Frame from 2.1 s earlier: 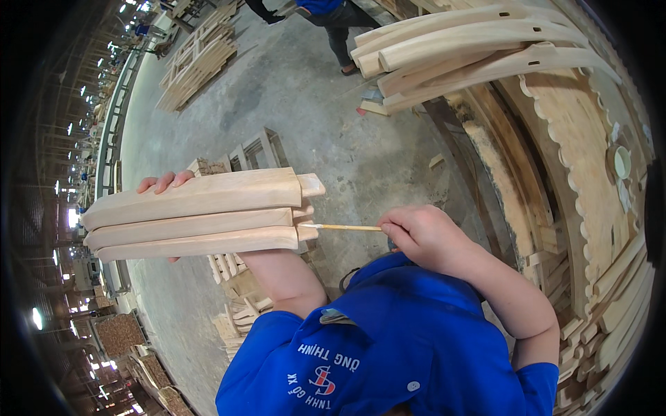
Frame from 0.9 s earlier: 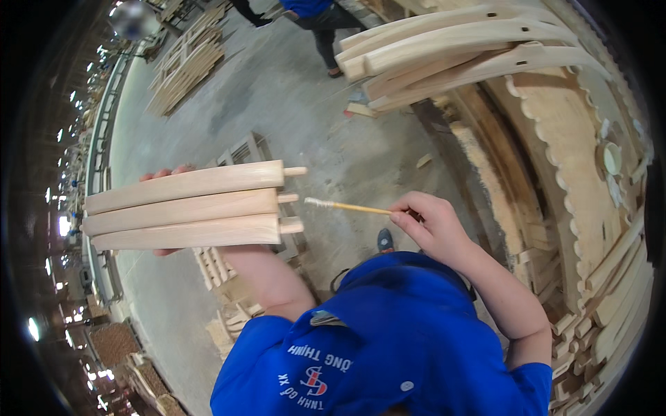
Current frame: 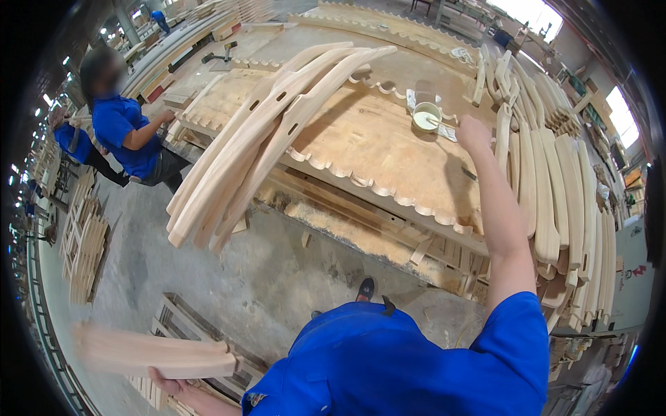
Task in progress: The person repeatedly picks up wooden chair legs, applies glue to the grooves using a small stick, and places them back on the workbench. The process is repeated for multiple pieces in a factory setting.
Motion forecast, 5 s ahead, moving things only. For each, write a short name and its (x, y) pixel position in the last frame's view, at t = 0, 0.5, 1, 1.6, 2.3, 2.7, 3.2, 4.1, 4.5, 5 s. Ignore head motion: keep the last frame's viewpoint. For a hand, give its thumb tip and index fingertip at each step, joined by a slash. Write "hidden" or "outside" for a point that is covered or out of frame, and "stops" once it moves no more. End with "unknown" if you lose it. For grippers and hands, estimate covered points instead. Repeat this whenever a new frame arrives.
bundle of three tenoned wooden rails: (158, 354) (236, 311) (262, 327) (274, 362) (269, 367) (265, 370) (264, 368) (261, 364) stops
thin glue stick: (445, 127) (445, 126) (441, 130) (357, 182) (295, 304) (310, 311) (306, 311) (303, 310) (297, 307) (284, 281)
left hand: (157, 369)/(142, 348) (255, 342)/(222, 299) (262, 357)/(257, 321) (254, 369)/(271, 366) unknown
right hand: (460, 127)/(460, 127) (457, 140)/(460, 139) (452, 142)/(453, 144) (382, 177)/(384, 178) (312, 290)/(321, 279) (324, 292)/(333, 281) (319, 294)/(327, 285) (311, 299)/(318, 290) (304, 296)/(311, 287) (307, 267)/(313, 263)

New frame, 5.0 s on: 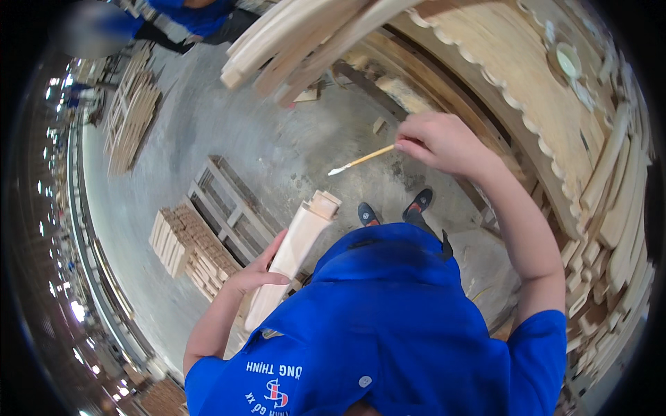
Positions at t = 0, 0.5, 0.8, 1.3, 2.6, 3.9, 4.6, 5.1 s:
bundle of three tenoned wooden rails: (291, 255) (225, 241) (197, 243) (182, 244) (170, 236) (167, 205) (110, 122) (160, 40)
thin glue stick: (364, 158) (288, 184) (264, 183) (258, 193) (260, 178) (297, 141) (312, 23) (464, 1)
left hand: (286, 280)/(290, 241) (243, 264)/(230, 245) (211, 257)/(207, 250) (192, 254)/(191, 250) (177, 252)/(167, 250) (181, 234)/(170, 215) (134, 173)/(87, 148) (126, 45)/(141, 30)
right hand: (400, 150)/(407, 148) (328, 167)/(341, 171) (297, 162)/(315, 157) (296, 172)/(307, 165) (301, 166)/(311, 160) (361, 114)/(372, 106) (369, 19)/(377, 14) (478, 25)/(482, 29)

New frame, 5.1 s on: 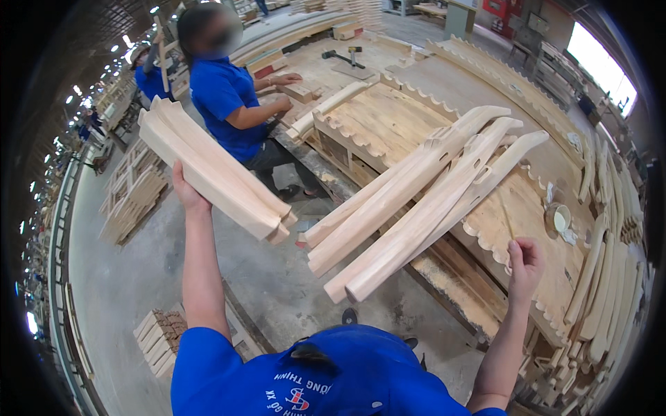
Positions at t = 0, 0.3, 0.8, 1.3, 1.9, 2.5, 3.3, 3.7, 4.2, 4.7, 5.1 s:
bundle of three tenoned wooden rails: (213, 172) (231, 178) (260, 127) (315, 104) (318, 103) hidden hidden hidden hidden hidden hidden
thin glue stick: (507, 218) (540, 258) (507, 375) outside (323, 396) outside outside outside outside outside (483, 414)
wooden chair leg with end slot: hidden hidden hidden hidden hidden hidden (609, 333) (617, 318) (618, 318) (623, 256) (485, 316)
left hand: (176, 159)/(192, 144) (192, 163)/(211, 151) (269, 102)/(280, 111) (337, 85)/(343, 97) (339, 80)/(339, 92) (514, 102)/(529, 91) (600, 325)/(604, 323) (622, 295)/(628, 299) (632, 298)/(634, 304) (629, 225)/(640, 230) (444, 326)/(472, 300)
right hand: (513, 242)/(514, 244) (533, 284)/(532, 286) (489, 386)/(483, 388) outside (315, 398)/(311, 400) outside outside outside outside outside outside

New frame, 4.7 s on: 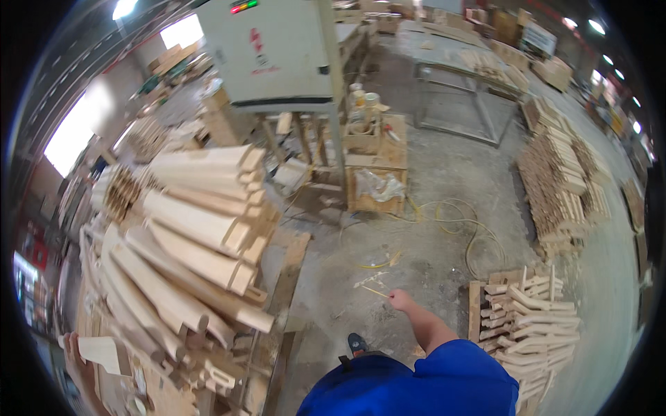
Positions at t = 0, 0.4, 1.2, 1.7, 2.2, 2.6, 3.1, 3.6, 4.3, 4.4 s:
thin glue stick: (376, 291) (361, 313) (331, 354) (307, 357) (308, 376) (323, 397) (317, 400) outside (146, 413) (142, 409)
wooden chair leg with end slot: (99, 352) outside outside outside outside outside outside outside outside outside
right hand: (387, 300)/(388, 299) (367, 316)/(369, 313) (344, 348)/(346, 346) (316, 353)/(319, 353) (321, 373)/(324, 372) (334, 396)/(338, 395) (330, 400)/(335, 398) outside (150, 408)/(148, 401) (144, 403)/(142, 397)

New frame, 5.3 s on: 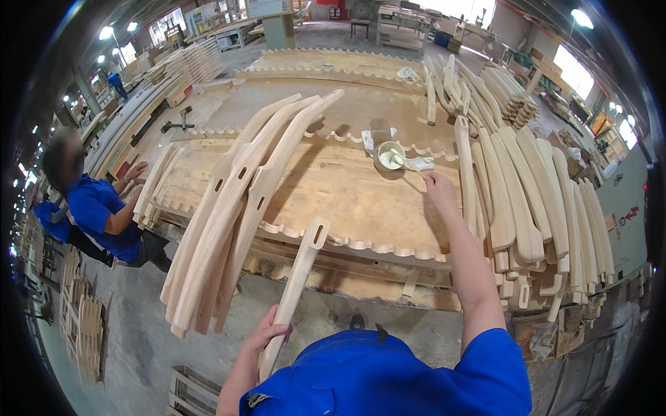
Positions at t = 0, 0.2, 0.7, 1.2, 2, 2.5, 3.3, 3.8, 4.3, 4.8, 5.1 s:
thin glue stick: (409, 166) (408, 167) (404, 163) (406, 168) (349, 227) (343, 241) (345, 226) (343, 251) (324, 236) (336, 244) (340, 240)
wooden chair leg with end slot: (293, 291) (289, 293) (292, 294) (298, 290) (300, 292) (301, 290) (300, 288) (300, 289) (304, 291) (309, 290) (313, 290)
left hand: (286, 327)/(290, 310) (282, 324)/(286, 309) (293, 335)/(289, 310) (297, 332)/(291, 310) (302, 331)/(296, 309) (303, 331)/(294, 307) (301, 330)/(293, 307) (302, 330)/(293, 308) (305, 329)/(292, 304) stops
right hand: (425, 175)/(425, 177) (424, 175)/(425, 176) (418, 173)/(422, 173) (417, 171)/(421, 172) (379, 234)/(380, 231) (375, 246)/(372, 242) (372, 241)/(371, 237) (375, 257)/(374, 255) (350, 227)/(348, 224) (360, 239)/(361, 238) (362, 234)/(362, 234)

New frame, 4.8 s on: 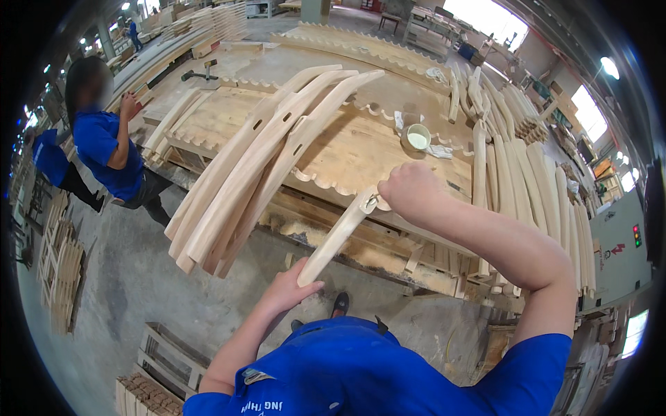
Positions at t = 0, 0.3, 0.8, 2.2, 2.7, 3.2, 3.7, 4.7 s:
thin glue stick: (375, 198) (379, 195) (383, 200) (385, 198) (383, 207) (384, 215) (419, 189) (417, 192)
wooden chair leg with end slot: (330, 244) (333, 245) (331, 243) (325, 253) (325, 253) (328, 253) (250, 156) (190, 108)
left hand: (322, 285)/(309, 258) (324, 286)/(311, 257) (324, 285)/(310, 257) (326, 289)/(315, 267) (326, 290)/(313, 268) (329, 291)/(317, 269) (247, 243)/(230, 214) (201, 107)/(194, 101)
right hand: (398, 196)/(398, 196) (401, 192)/(400, 193) (409, 195)/(406, 194) (407, 219)/(406, 214) (403, 225)/(403, 221) (404, 233)/(403, 227) (427, 214)/(424, 211) (423, 217)/(421, 217)

